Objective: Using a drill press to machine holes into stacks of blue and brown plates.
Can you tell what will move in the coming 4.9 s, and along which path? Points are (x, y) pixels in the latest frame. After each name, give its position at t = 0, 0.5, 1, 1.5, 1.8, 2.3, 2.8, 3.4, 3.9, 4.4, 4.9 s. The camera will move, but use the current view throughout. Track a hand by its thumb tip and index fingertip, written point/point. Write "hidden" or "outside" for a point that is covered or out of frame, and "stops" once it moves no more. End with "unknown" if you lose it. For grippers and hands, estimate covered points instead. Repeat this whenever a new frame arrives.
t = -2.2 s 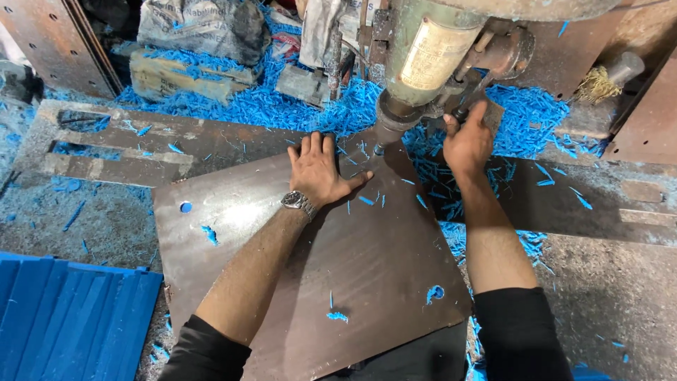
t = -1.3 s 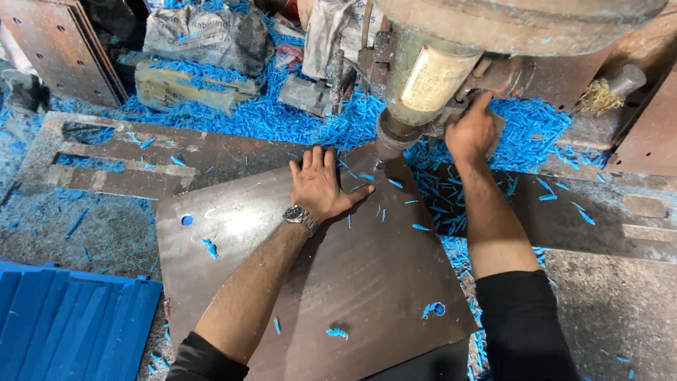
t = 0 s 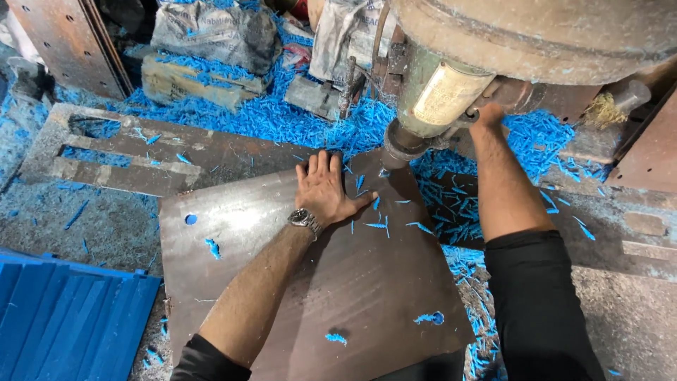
brown template plate stacked on a blue plate: (317, 273) (316, 277) (309, 283) (299, 331) (303, 334) (298, 374) (306, 350) (289, 345) (293, 354) (326, 329) (332, 327)
drill press feed lever with black knob: (481, 108) (481, 106) (512, 164) stops
left hand: (374, 197)/(335, 155) (372, 196)/(331, 156) (373, 204)/(332, 163) (388, 259)/(353, 207) (482, 339)/(473, 294) outside outside (121, 376)/(96, 357) (170, 344)/(173, 318) (216, 296)/(215, 276) (225, 294)/(219, 274)
right hand: (506, 96)/(488, 83) (478, 105)/(475, 110) outside (568, 304)/(534, 295) (608, 354)/(565, 355) (448, 330)/(454, 308) (432, 253)/(440, 230) outside/(464, 360) outside outside outside

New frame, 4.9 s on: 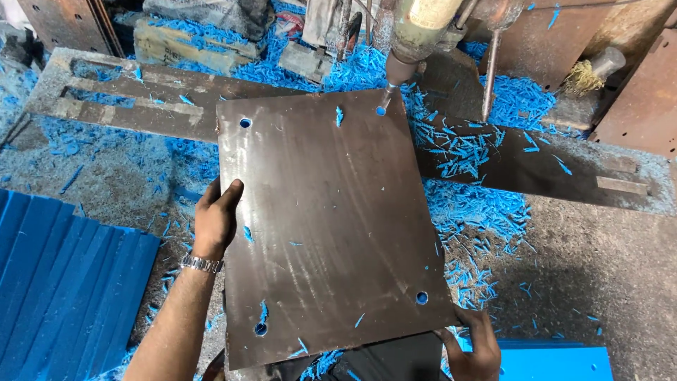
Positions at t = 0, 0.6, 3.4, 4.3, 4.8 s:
drill press feed lever with black knob: (491, 74) (491, 74) (491, 74) (528, 75) (516, 82)
left hand: (235, 187)/(228, 178) (302, 198)/(293, 172) (370, 128)/(341, 94) stops
right hand: (437, 333)/(453, 314) (443, 336)/(458, 319) (660, 14)/(635, 5) (537, 135)/(572, 133) (518, 141)/(549, 138)

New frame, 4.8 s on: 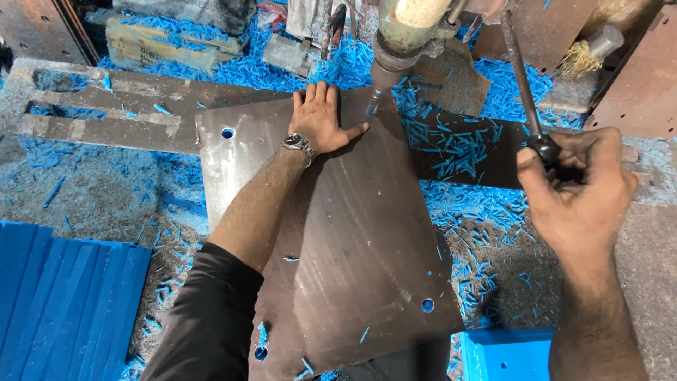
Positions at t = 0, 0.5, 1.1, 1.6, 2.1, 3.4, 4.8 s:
drill press feed lever with black knob: (523, 83) (518, 81) (511, 85) (504, 84) (504, 82) (496, 82) (487, 83)
right hand: (527, 149)/(561, 147) (521, 152)/(553, 151) (512, 158)/(542, 152) (502, 159)/(529, 157) (498, 157)/(526, 155) (492, 148)/(507, 152) (473, 149)/(490, 153)

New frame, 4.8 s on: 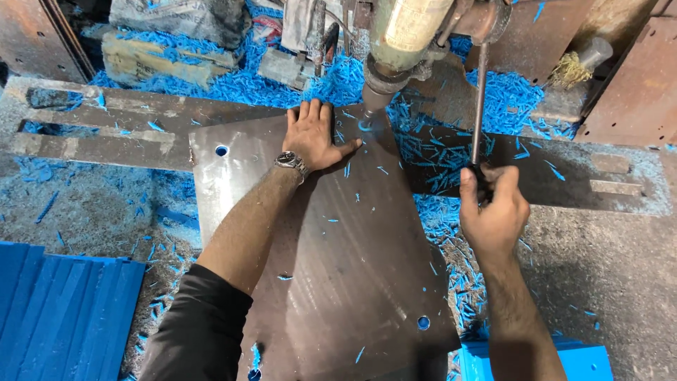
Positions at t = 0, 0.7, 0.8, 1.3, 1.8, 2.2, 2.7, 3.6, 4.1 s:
drill press feed lever with black knob: (479, 108) (474, 107) (474, 110) (473, 107) (471, 105) (470, 101) (468, 94) (464, 85) (464, 74)
right hand: (466, 173)/(483, 177) (455, 169)/(475, 172) (454, 169)/(475, 173) (450, 164)/(472, 167) (446, 158)/(468, 159) (442, 147)/(466, 145) (440, 140)/(458, 136) (437, 120)/(458, 119) (436, 109)/(456, 105)

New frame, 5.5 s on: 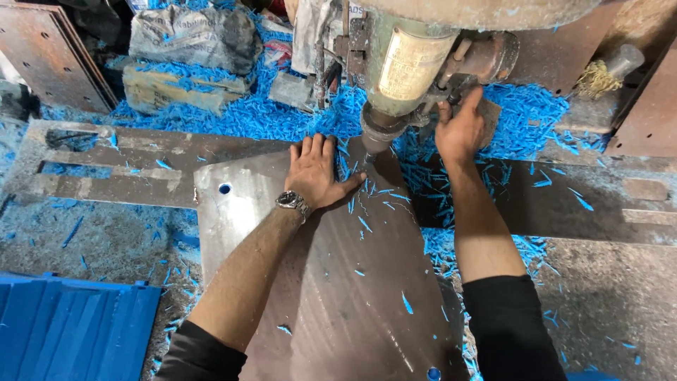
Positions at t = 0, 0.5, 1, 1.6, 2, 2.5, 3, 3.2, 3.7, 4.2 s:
brown template plate stacked on a blue plate: (326, 273) (323, 274) (324, 274) (319, 274) (315, 272) (319, 280) (324, 285) (329, 283) (337, 290) (372, 321)
drill press feed lever with black knob: (457, 90) (461, 86) (463, 89) (458, 83) (459, 82) (483, 135) stops
left hand: (362, 178)/(331, 140) (365, 176)/(331, 139) (367, 179)/(333, 140) (357, 182)/(327, 140) (354, 180)/(326, 138) (356, 177)/(323, 143) (328, 170)/(295, 139) (282, 167)/(255, 153) (265, 183)/(243, 163) (236, 304)/(200, 309)
right hand: (442, 105)/(468, 93) (454, 99)/(474, 84) (456, 96)/(464, 87) (459, 79)/(444, 75) (426, 88)/(437, 79) (652, 118)/(628, 93) (422, 371)/(427, 337) outside/(460, 372) outside/(482, 354) (522, 316)/(514, 313)

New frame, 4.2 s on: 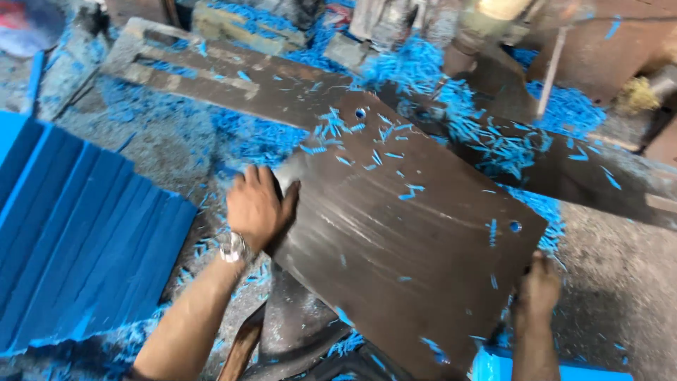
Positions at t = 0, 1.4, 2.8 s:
brown template plate stacked on a blue plate: (402, 231) (416, 287) (389, 236)
left hand: (296, 183)/(265, 182) (270, 269)/(266, 255) (253, 250)/(262, 258)
right hand: (538, 257)/(530, 258) (560, 295)/(573, 299) (478, 151)/(455, 145)

